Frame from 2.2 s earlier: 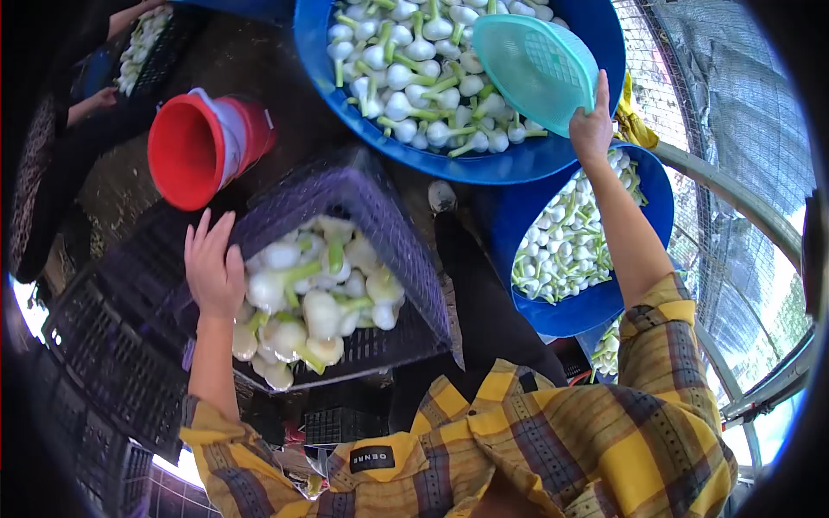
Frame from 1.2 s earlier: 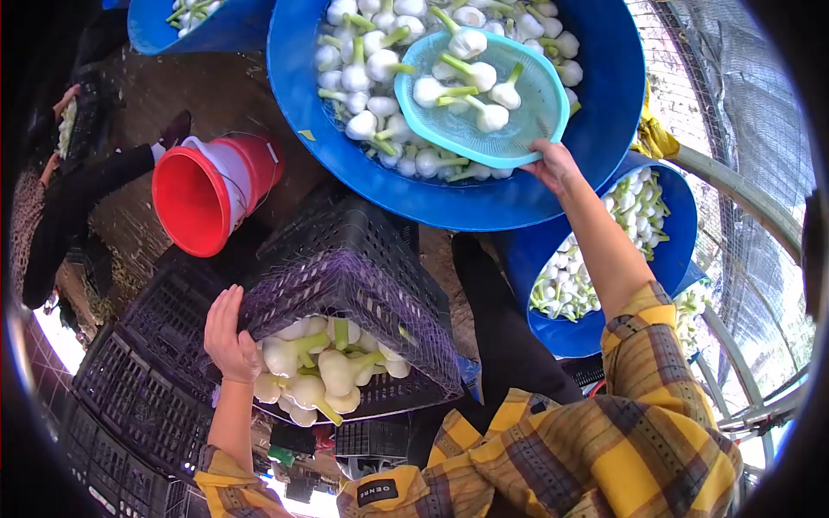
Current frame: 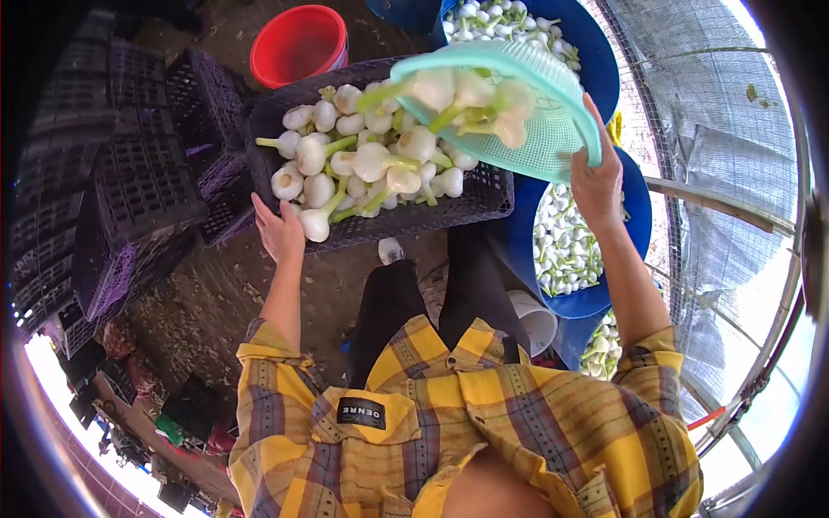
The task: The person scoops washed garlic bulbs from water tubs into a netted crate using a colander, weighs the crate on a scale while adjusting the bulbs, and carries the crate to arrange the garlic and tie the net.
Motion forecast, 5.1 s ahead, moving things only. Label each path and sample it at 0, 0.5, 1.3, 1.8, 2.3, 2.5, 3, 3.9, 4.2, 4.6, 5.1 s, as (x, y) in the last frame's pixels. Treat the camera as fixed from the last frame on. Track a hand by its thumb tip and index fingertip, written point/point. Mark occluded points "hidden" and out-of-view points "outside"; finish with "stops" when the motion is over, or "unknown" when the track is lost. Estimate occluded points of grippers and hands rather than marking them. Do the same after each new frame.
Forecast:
turquoise plastic colander: (499, 106) (489, 79) (606, 97) (555, 82) (517, 105) (526, 103) (553, 97) (511, 59) (470, 94) (468, 116) (460, 124)
left hand: (285, 201)/(253, 194) (291, 197)/(247, 194) (286, 197)/(249, 193) (269, 191)/(240, 210) (282, 182)/(249, 203) unknown
right hand: (588, 152)/(590, 99) (572, 150)/(563, 90) (633, 148)/(649, 131) (577, 102)/(581, 76) (536, 111)/(541, 101) (553, 114)/(552, 109) (581, 120)/(576, 116) (601, 106)/(585, 86) (551, 139)/(538, 101) (550, 170)/(541, 116) (544, 174)/(539, 119)

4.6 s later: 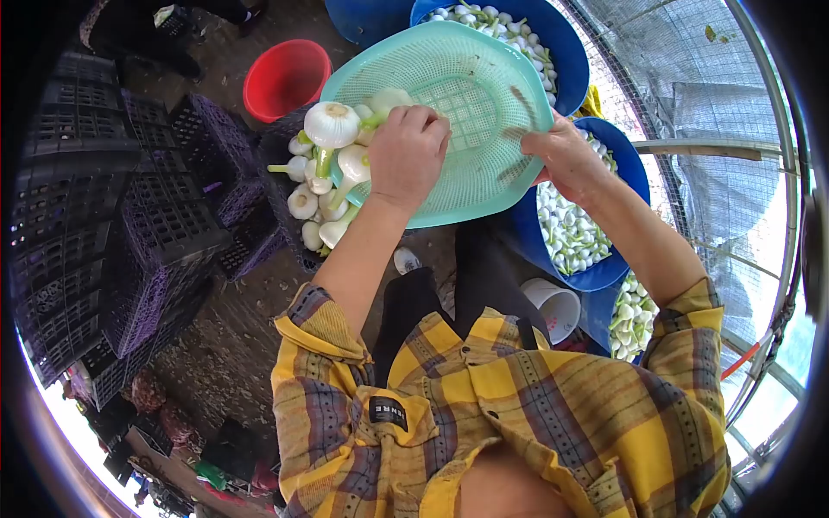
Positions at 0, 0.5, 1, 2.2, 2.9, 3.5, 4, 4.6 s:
turquoise plastic colander: (447, 117) (444, 123) (436, 115) (401, 70) (561, 89) (583, 126) stops
garlic bulb with brown root end: hidden hidden hidden (331, 232) (352, 246) (527, 211) (592, 165) (591, 167)
left hand: (444, 135)/(442, 132) (416, 140)/(409, 132) (426, 141)/(425, 135) (314, 240)/(311, 243) (332, 250)/(330, 252) (514, 213)/(505, 211) (431, 257)/(430, 261) (424, 273)/(411, 258)
right hand: (521, 143)/(505, 101) (517, 148)/(505, 104) (500, 145)/(488, 100) (467, 98)/(432, 40) (607, 161)/(611, 137) (557, 196)/(524, 204) (608, 161)/(584, 164) (592, 175)/(581, 149)

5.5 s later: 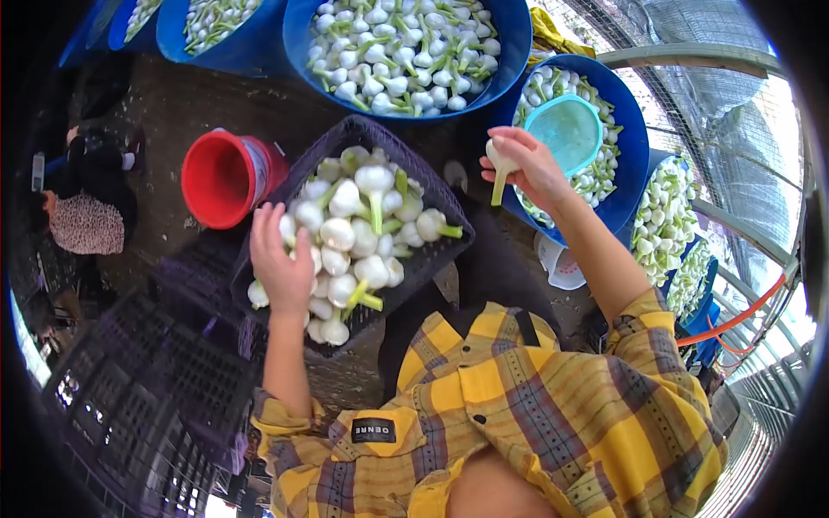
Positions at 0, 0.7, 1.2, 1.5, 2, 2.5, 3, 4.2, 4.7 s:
garlic bulb with brown root end: (503, 155) (432, 77) (432, 70) stops
left hand: (300, 230)/(279, 207) (312, 177)/(303, 161) (315, 172)/(300, 163) stops
right hand: (497, 139)/(489, 135) (427, 79)/(433, 66) (422, 67)/(430, 65) (422, 63)/(426, 69) (420, 63)/(420, 71) (422, 68)/(423, 72) (424, 54)/(420, 68) (417, 65)/(419, 73) (422, 69)/(433, 70)

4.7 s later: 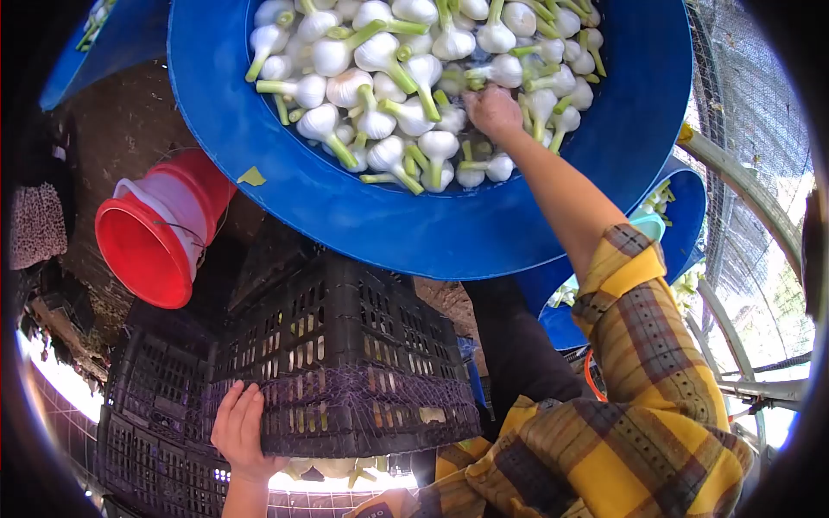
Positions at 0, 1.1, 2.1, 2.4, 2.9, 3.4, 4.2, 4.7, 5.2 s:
black crate of garlic with purple netting: (343, 412) (343, 412) (347, 396) (368, 388) (446, 423) (489, 429) (484, 391) (486, 377) (485, 378)
left hand: (298, 439)/(256, 395) (297, 421)/(259, 381) (302, 420)/(283, 407) (296, 416)/(282, 406) (327, 447)/(322, 438) (457, 459)/(466, 443) (512, 377)/(514, 372) (516, 366)/(517, 361) (508, 389)/(510, 381)
right hand: (464, 95)/(481, 94) (468, 87)/(474, 84) (454, 384)/(458, 362) (467, 380)/(467, 363) (518, 425)/(525, 416) (501, 436)/(505, 429) (456, 413)/(453, 410) (459, 397)/(457, 395) (436, 420)/(433, 418)

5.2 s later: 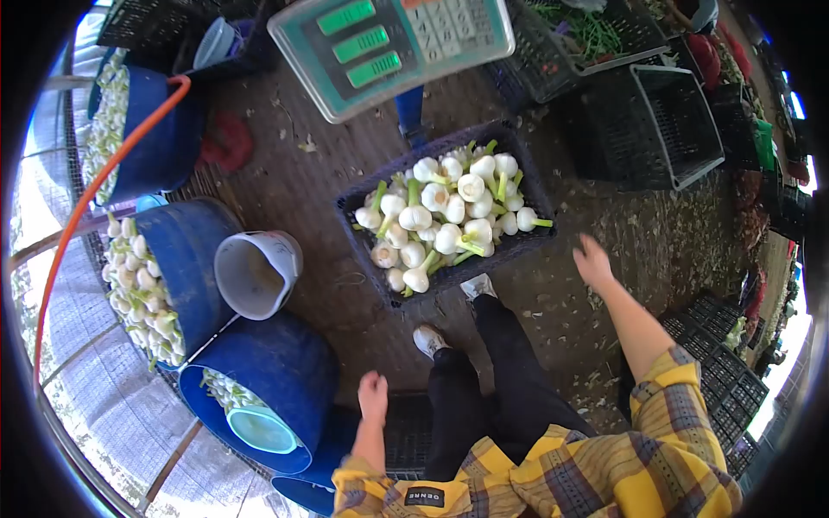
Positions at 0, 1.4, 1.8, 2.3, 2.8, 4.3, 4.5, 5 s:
left hand: (383, 378)/(377, 376) (437, 442)/(431, 435) (488, 408)/(484, 401) (478, 399)/(477, 393) (473, 381)/(470, 371) (491, 386)/(510, 376) (486, 388)/(506, 378) (486, 384)/(495, 374)
right hand: (575, 251)/(581, 234) (526, 244)/(528, 233) (515, 218)/(512, 214) (496, 218)/(500, 203) (486, 249)/(482, 232) (526, 411)/(513, 392) (493, 322)/(487, 308) (506, 414)/(489, 380)

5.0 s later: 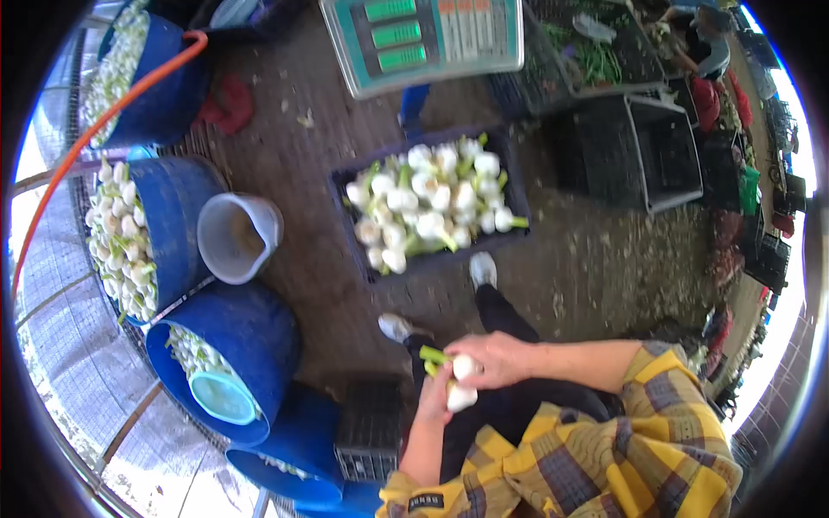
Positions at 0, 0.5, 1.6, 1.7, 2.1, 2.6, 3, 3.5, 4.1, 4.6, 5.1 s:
white garlic bulb with green stem: (461, 396) (461, 396) (447, 420) (438, 420) (332, 454) hidden hidden hidden hidden hidden hidden
white garlic bulb with green stem: (464, 366) (496, 293) hidden hidden hidden hidden hidden hidden hidden hidden hidden
white garlic bulb with green stem: (504, 219) (504, 219) (504, 219) (504, 219) (504, 219) (504, 219) (504, 219) (504, 219) (487, 209) (488, 221) (455, 340)
left hand: (448, 360)/(456, 355) (446, 369)/(456, 355) (435, 404)/(443, 398) (422, 409)/(430, 405) (315, 450)/(324, 445) (263, 514)/(265, 504) outside/(218, 494) outside (485, 439)/(499, 429) outside (386, 437)/(391, 436)
right hand: (464, 384)/(451, 353) (482, 296)/(490, 279) (518, 326)/(516, 316) (514, 330)/(511, 320) (479, 365)/(480, 352) (449, 372)/(451, 361) (489, 356)/(490, 347) (524, 279)/(525, 272) (484, 220)/(492, 203) (486, 231)/(495, 211) (456, 367)/(458, 337)

